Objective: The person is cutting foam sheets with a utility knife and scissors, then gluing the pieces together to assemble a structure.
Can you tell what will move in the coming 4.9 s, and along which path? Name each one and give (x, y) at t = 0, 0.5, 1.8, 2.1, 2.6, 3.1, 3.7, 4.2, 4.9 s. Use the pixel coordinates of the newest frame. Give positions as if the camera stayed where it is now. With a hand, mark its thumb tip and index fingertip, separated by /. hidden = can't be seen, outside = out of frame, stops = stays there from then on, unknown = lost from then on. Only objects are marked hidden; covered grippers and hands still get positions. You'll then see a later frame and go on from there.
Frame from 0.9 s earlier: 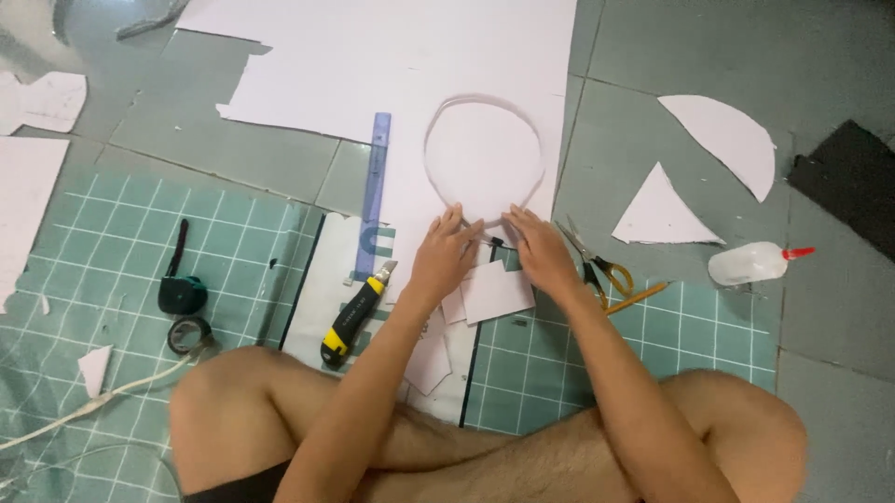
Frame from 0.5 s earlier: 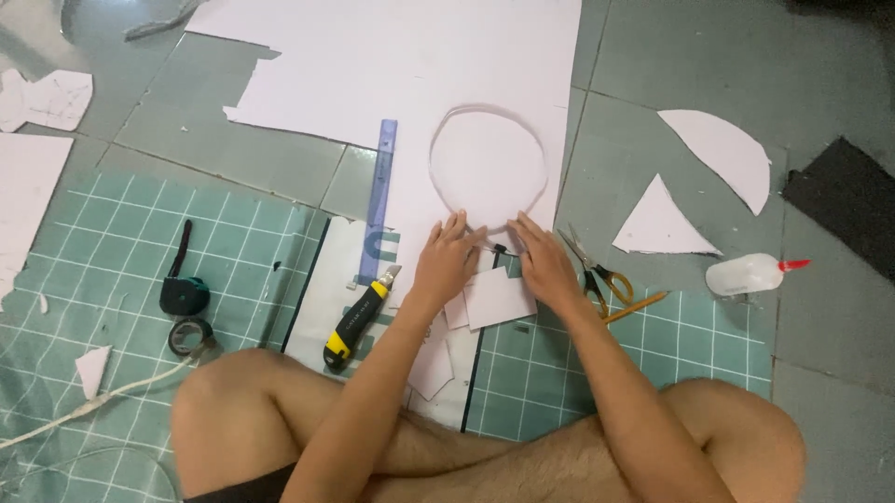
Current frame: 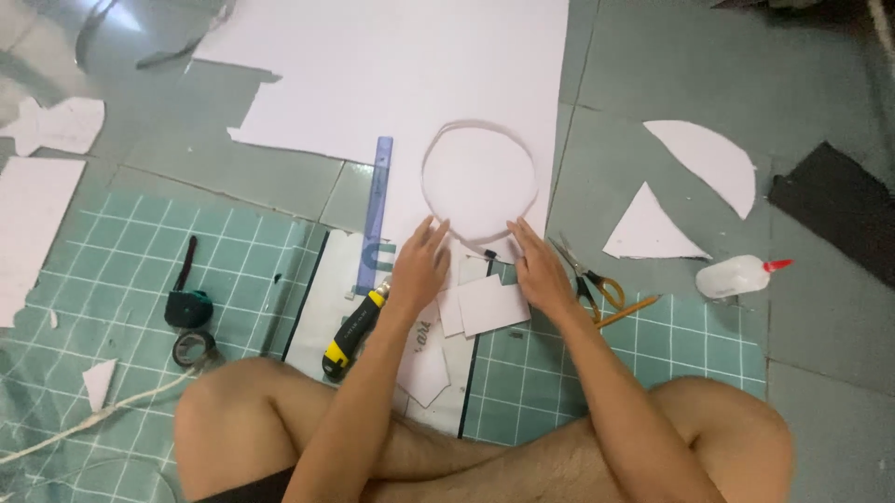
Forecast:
scissors with yellow handles: (586, 278) (586, 278) (586, 278) (586, 278) (586, 278) (586, 278) (586, 278) (580, 277) (565, 270)
left hand: (445, 252)/(449, 222) (414, 258)/(413, 237) (208, 343)/(189, 316) (197, 331)/(180, 304) (412, 313)/(412, 291) (445, 334)/(448, 319) (450, 343)/(453, 328) (446, 322)/(448, 303) (441, 222)/(418, 222)
right hand: (526, 258)/(510, 223) (537, 274)/(534, 230) (523, 297)/(531, 267) (507, 296)/(508, 275) (502, 300)/(500, 285) (494, 303)/(491, 290) (512, 294)/(512, 278) (584, 288)/(592, 259) (563, 292)/(576, 273)

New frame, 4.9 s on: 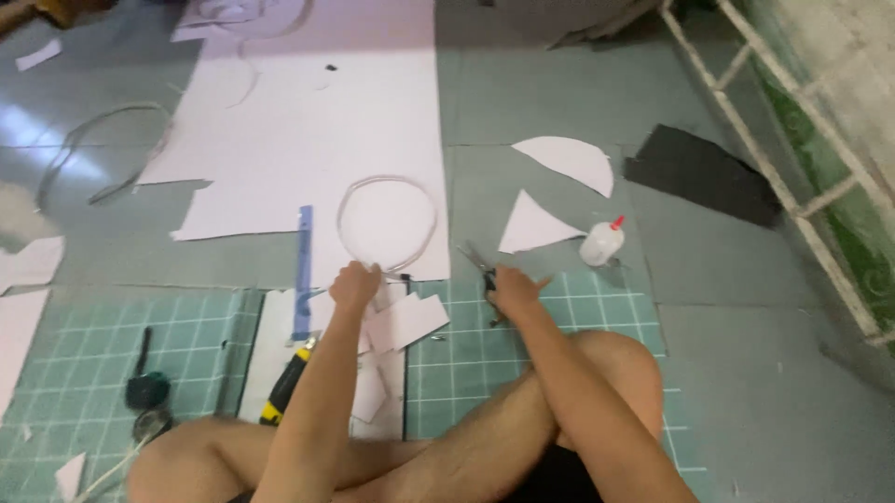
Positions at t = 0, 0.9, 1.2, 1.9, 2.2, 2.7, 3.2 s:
white foam strip ring: (386, 225) (353, 231) (274, 268) (232, 273) stops
scissors with yellow handles: (488, 275) (490, 268) (487, 261) (474, 261) (472, 260) stops
large rectangular white foam piece: (323, 310) (323, 310) (323, 310) (323, 310) (360, 295) (363, 268) (397, 326)
left hand: (376, 267)/(359, 275) (295, 263)/(298, 273) (204, 308)/(223, 309) (372, 297)/(325, 275) (375, 314)/(330, 276) (347, 271)/(341, 258) (390, 308)/(387, 297)
right hand: (493, 294)/(501, 276) (483, 281)/(501, 269) (489, 273)/(496, 260) (466, 272)/(482, 268) stops

